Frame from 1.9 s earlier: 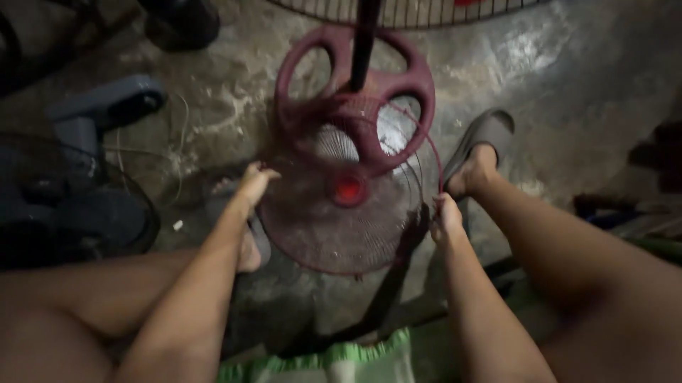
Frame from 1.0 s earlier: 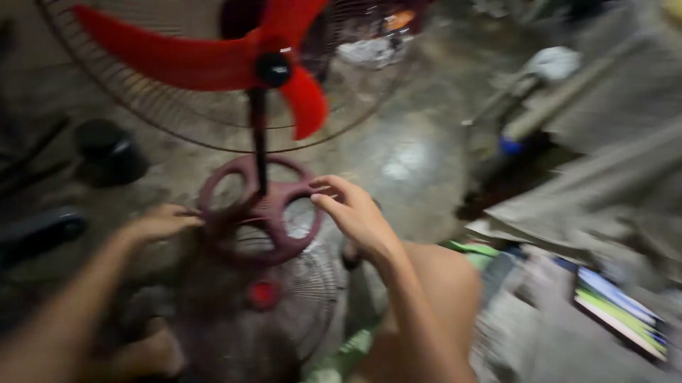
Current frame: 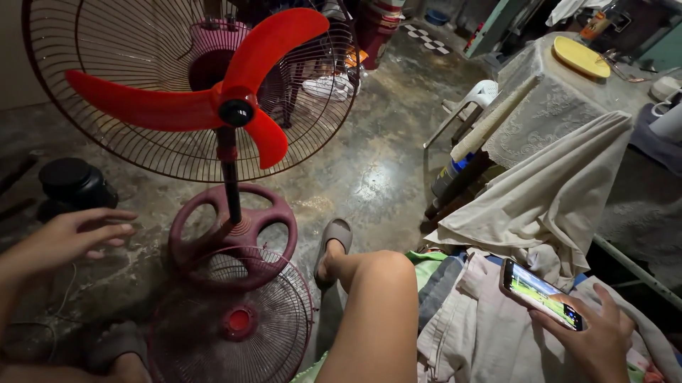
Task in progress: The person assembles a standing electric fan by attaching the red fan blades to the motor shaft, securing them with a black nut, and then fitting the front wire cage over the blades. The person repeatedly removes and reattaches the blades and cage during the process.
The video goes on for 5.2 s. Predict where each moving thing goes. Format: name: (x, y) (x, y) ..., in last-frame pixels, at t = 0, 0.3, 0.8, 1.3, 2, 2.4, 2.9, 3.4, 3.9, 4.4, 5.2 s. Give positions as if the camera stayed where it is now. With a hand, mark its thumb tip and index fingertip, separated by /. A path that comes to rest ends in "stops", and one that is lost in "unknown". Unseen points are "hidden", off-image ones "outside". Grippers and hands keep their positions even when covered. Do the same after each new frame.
red three-blade fan propeller: (232, 106) (232, 106) (232, 106) (232, 106) (232, 106) (238, 100) (240, 101) (253, 107) (257, 113) (252, 112) (246, 100)
black blade cap nut: (235, 112) (235, 112) (235, 112) (235, 112) (243, 115) (248, 111) (248, 115) (260, 119) (259, 121) (256, 123) (253, 116)
left hand: (132, 225)/(131, 219) (134, 227)/(134, 221) (135, 230)/(135, 224) (122, 207)/(131, 202) (125, 149)/(96, 145) (101, 139)/(100, 143) (96, 131)/(90, 136) (111, 135)/(64, 106) (217, 157)/(207, 114) (208, 157)/(202, 103) (107, 90)/(127, 84)
right hand: (538, 322)/(559, 300) (539, 324)/(561, 301) (545, 327)/(567, 304) (357, 253)/(363, 215) (241, 89)/(263, 93) (229, 105)/(257, 118) (231, 119)/(255, 116) (240, 119)/(265, 126) (240, 121)/(260, 127) (241, 123)/(264, 127) (234, 120)/(255, 114)

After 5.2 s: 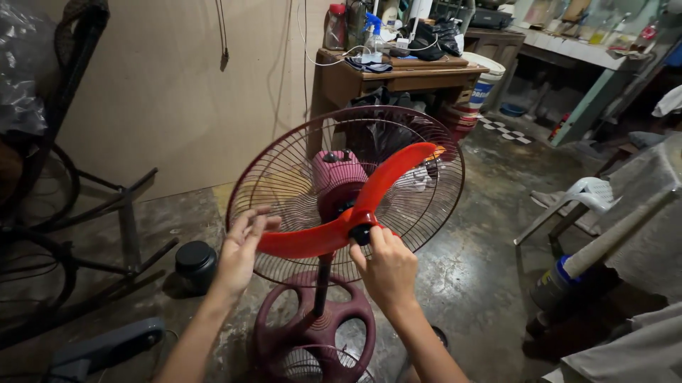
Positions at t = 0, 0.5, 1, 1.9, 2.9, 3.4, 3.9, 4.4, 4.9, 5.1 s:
left hand: (267, 220)/(277, 211) (248, 223)/(269, 212) (249, 220)/(270, 212) (253, 223)/(264, 209) stops
right hand: (351, 243)/(369, 239) (349, 240)/(366, 241) (361, 228)/(352, 249) (345, 235)/(358, 244) (344, 248)/(362, 229) (345, 247)/(364, 230) (354, 235)/(370, 235) (356, 232)/(366, 239) (357, 238)/(364, 251) (342, 249)/(362, 230)

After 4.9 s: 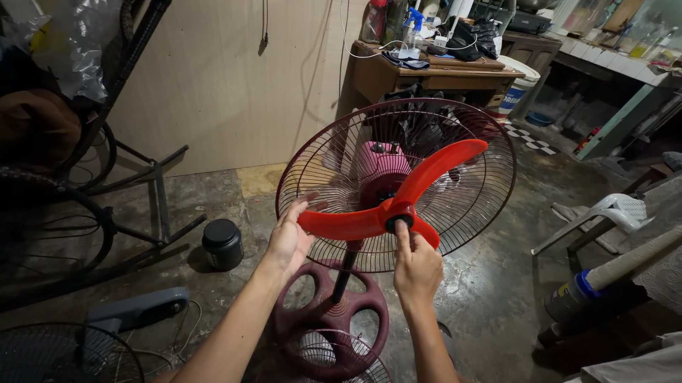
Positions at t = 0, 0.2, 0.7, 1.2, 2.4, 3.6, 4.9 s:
right hand: (400, 228)/(403, 241) (390, 236)/(410, 220) (388, 233)/(410, 221) (391, 236)/(412, 223) (392, 234)/(411, 226) (387, 234)/(404, 233) (397, 229)/(406, 232)

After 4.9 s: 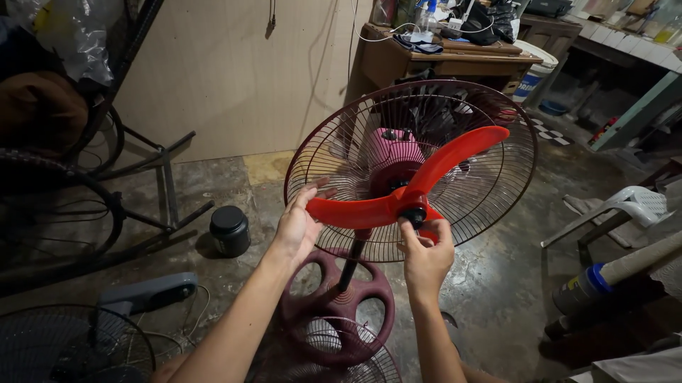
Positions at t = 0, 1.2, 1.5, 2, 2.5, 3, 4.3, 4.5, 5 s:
red three-blade fan propeller: (409, 203) (410, 203) (411, 204) (408, 205) (410, 209) (423, 234) (346, 376) stops
black blade cap nut: (411, 217) (414, 218) (415, 222) (437, 254) (442, 220) (461, 242) outside hidden hidden
left hand: (311, 191)/(326, 180) (311, 191)/(325, 179) (311, 190)/(326, 179) (311, 191)/(326, 179) (312, 193)/(327, 182) (320, 198)/(339, 190) (342, 303)/(342, 279) (340, 288)/(342, 271) (340, 235)/(342, 216)
right hand: (407, 220)/(417, 224) (417, 219)/(402, 223) (420, 222)/(401, 234) (447, 231)/(430, 237) (417, 223)/(419, 193) (436, 248)/(433, 225) (383, 364)/(377, 369) (397, 308)/(393, 312) (414, 181)/(427, 179)

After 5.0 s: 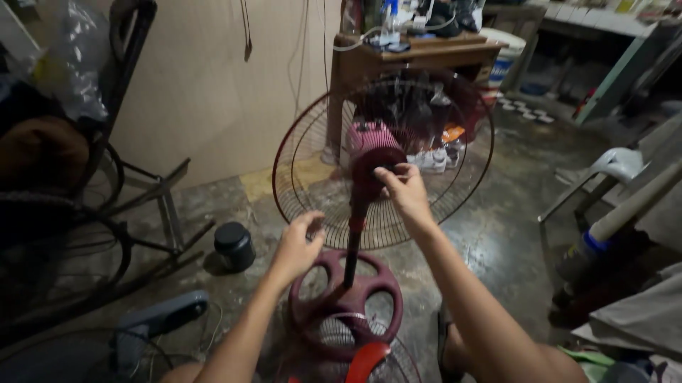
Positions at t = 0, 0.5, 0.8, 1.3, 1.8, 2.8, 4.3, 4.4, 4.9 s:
left hand: (322, 232)/(321, 214) (310, 210)/(305, 205) (301, 200)/(267, 173) (289, 207)/(289, 205) (291, 208)/(290, 205) (298, 206)/(300, 195) (295, 211)/(308, 194) (296, 210)/(307, 195) (295, 210)/(303, 194)
right hand: (380, 169)/(394, 166) (373, 172)/(397, 173) (369, 169)/(392, 168) (371, 172)/(394, 167) (368, 173)/(396, 162) (364, 183)/(395, 166) (375, 174)/(394, 170) stops

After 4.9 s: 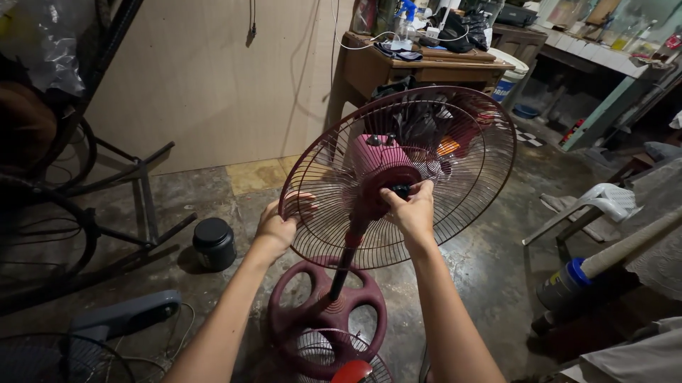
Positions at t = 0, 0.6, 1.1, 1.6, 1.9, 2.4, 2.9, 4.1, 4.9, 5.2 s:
left hand: (292, 216)/(304, 199) (292, 210)/(307, 194) (303, 212)/(304, 200) (300, 211)/(304, 201) (302, 213)/(311, 197) (302, 212)/(308, 200) (304, 209)/(304, 203) (301, 198)/(300, 200) stops
right hand: (384, 191)/(411, 189) (389, 189)/(412, 158) (409, 190)/(377, 212) (399, 186)/(380, 205) (401, 181)/(386, 206) (402, 188)/(407, 198) (410, 186)/(398, 212) (409, 190)/(397, 207) (409, 185)/(407, 199) (417, 185)/(407, 198)

